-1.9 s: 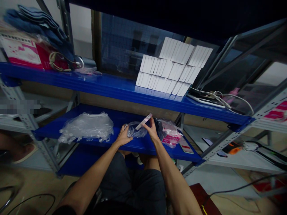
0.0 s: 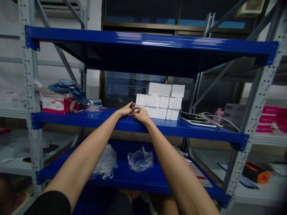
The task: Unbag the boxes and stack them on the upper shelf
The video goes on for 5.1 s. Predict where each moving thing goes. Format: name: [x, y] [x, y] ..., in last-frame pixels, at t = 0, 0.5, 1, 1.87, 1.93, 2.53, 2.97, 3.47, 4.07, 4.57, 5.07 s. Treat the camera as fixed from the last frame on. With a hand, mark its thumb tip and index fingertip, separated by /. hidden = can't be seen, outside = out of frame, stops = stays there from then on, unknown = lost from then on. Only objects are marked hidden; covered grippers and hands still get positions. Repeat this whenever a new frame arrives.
clear plastic bag: [140, 160] [139, 160] [139, 169] [139, 166] [140, 162] [141, 167] [136, 163] [135, 157] [96, 158] [96, 158] hidden
left hand: [135, 113]/[132, 103] [134, 143]/[138, 141] [131, 162]/[132, 156] [124, 164]/[130, 155] [125, 157]/[131, 148] [135, 170]/[134, 166] [138, 166]/[132, 158] [134, 151]/[130, 141] [97, 156]/[93, 148] [111, 148]/[112, 143] [143, 168]/[144, 161]
right hand: [134, 114]/[132, 110] [141, 151]/[140, 148] [142, 168]/[142, 162] [157, 166]/[150, 160] [157, 158]/[150, 151] [157, 167]/[152, 158] [138, 166]/[142, 159] [140, 160]/[138, 153] [99, 158]/[101, 152] [120, 148]/[120, 145] [168, 157]/[171, 149]

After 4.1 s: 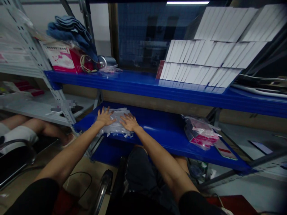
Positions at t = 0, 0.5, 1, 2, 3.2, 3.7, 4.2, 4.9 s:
pale pink box with maroon ends: [201, 126] [201, 126] [201, 127] [163, 136] [163, 135] [164, 135] [162, 135] [161, 133]
clear plastic bag: [200, 125] [200, 125] [198, 125] [163, 135] [163, 135] [164, 135] [163, 138] [162, 135]
left hand: [117, 119]/[113, 112] [130, 114]/[131, 109] [163, 134]/[164, 128] [158, 132]/[154, 134] [156, 130]/[153, 130] [157, 130]/[155, 133] [154, 140]/[160, 133] [154, 134]/[157, 129]
right hand: [119, 121]/[120, 116] [139, 115]/[138, 111] [193, 128]/[198, 121] [172, 133]/[172, 134] [176, 133]/[175, 133] [180, 134]/[177, 133] [170, 141]/[170, 139] [172, 137]/[167, 130]

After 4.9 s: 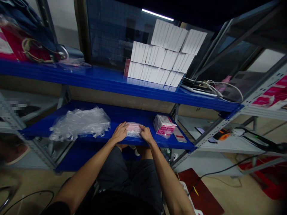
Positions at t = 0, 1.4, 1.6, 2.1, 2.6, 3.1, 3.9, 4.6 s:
pale pink box with maroon ends: [133, 129] [132, 126] [131, 125] [132, 122] [139, 110] [127, 101] [117, 68] [117, 66]
clear plastic bag: [133, 130] [133, 127] [133, 126] stops
left hand: [126, 130]/[129, 125] [128, 132]/[125, 118] [127, 133]/[124, 117] [127, 131]/[125, 118] [127, 126]/[126, 116] [118, 102]/[115, 90] [117, 64]/[122, 55] [112, 52]/[113, 37]
right hand: [142, 131]/[139, 126] [133, 130]/[128, 121] [130, 133]/[127, 120] [131, 128]/[127, 118] [143, 110]/[143, 100] [142, 109]/[140, 91] [114, 52]/[116, 50] [116, 33]/[120, 41]

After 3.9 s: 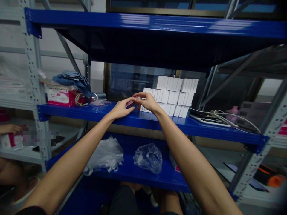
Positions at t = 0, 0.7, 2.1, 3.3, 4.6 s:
clear plastic bag: [148, 158] [148, 158] [148, 158] [145, 167] [149, 159]
left hand: [134, 106]/[137, 99] [133, 102]/[133, 93] unknown
right hand: [132, 99]/[133, 97] [137, 95]/[138, 96] [144, 106]/[142, 106] [152, 158]/[152, 158] [148, 161]/[152, 156]

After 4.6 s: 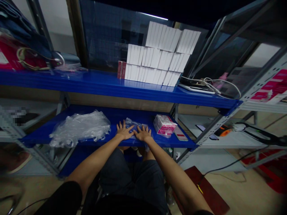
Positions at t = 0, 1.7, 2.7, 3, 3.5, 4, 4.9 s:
clear plastic bag: [135, 127] [84, 126] hidden hidden hidden hidden hidden
magenta and white box: [165, 124] [165, 124] [158, 120] [136, 125] [134, 127] [135, 127] [136, 130]
clear plastic bag: [164, 122] [164, 122] [157, 119] [136, 125] [135, 128] [135, 125] [136, 130]
left hand: [135, 131]/[133, 125] [85, 123]/[86, 119] [132, 128]/[134, 123] [130, 125]/[131, 121] [131, 128]/[132, 126] [128, 128]/[128, 120] [128, 137]/[132, 123]
right hand: [134, 129]/[138, 125] [93, 119]/[94, 118] [153, 122]/[155, 118] [137, 127]/[137, 127] [141, 127]/[142, 126] [143, 127]/[146, 121] [146, 127]/[145, 122]

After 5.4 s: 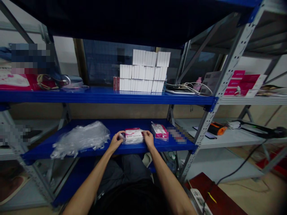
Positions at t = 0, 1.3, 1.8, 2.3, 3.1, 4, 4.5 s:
magenta and white box: [134, 136] [133, 134] [133, 133] [133, 125] [106, 67] [105, 81] [109, 82]
left hand: [123, 139]/[125, 133] [128, 142]/[132, 132] [129, 143]/[127, 124] [127, 136]/[125, 127] [94, 66]/[92, 61] [107, 84]/[101, 76] [109, 88]/[109, 82]
right hand: [143, 130]/[142, 131] [138, 135]/[138, 127] [138, 133]/[141, 127] [137, 130]/[140, 120] [105, 68]/[113, 58] [109, 80]/[109, 73] [111, 85]/[108, 82]

